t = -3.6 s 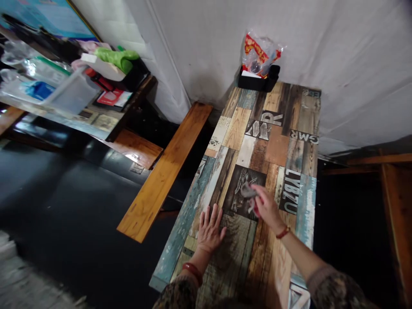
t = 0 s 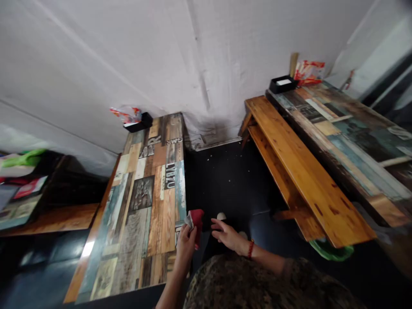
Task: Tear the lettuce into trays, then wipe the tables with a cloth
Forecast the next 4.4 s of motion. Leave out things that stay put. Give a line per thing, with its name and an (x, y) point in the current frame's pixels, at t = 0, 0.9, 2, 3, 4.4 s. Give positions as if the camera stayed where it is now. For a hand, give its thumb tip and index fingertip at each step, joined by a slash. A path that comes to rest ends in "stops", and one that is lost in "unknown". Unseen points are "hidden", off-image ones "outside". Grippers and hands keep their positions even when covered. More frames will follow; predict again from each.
red and grey cloth: (195, 221) (159, 126) (152, 123) (150, 147) (142, 167)
right hand: (211, 233)/(211, 221) (159, 131)/(157, 129) (154, 127)/(152, 126) (152, 151)/(149, 149) (135, 161)/(137, 169)

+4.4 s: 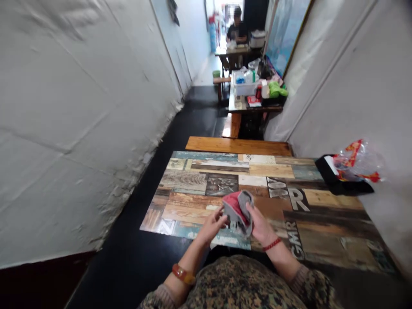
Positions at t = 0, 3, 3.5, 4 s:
red and grey cloth: (238, 210) hidden (146, 86) (155, 67)

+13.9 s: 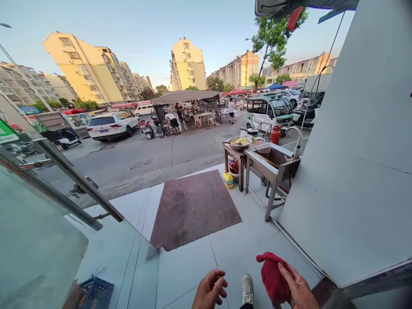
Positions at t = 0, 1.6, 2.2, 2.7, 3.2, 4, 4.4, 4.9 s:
red and grey cloth: (274, 276) (259, 141) (260, 146) (264, 149) (269, 146) (278, 141) (276, 148) (276, 146)
left hand: (223, 277)/(226, 276) (237, 142)/(237, 147) (241, 138)/(240, 141) (243, 136)/(244, 137) (247, 136)/(248, 137) (265, 140)/(265, 143) (262, 143)/(262, 145) (262, 145)/(263, 146)
right hand: (278, 264)/(272, 260) (261, 137)/(262, 140) (257, 146)/(257, 148) (261, 149)/(261, 152) unknown

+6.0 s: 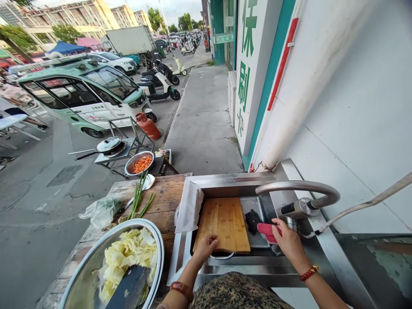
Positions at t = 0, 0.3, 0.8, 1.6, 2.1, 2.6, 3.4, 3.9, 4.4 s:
red and grey cloth: (268, 232) (261, 222) (259, 216) (273, 229) (272, 230) (272, 231) (252, 204) hidden hidden
left hand: (218, 240)/(218, 237) (221, 237)/(219, 235) (223, 226)/(220, 225) (237, 225)/(235, 225) (235, 225)/(232, 225) (236, 225)/(233, 224) (237, 204)/(236, 204) unknown
right hand: (274, 225)/(272, 220) (270, 219)/(266, 215) (265, 209)/(261, 205) (281, 219)/(274, 218) (278, 221)/(273, 221) (277, 221)/(272, 221) (255, 203)/(251, 197) (237, 203)/(229, 199) (238, 207)/(233, 196)

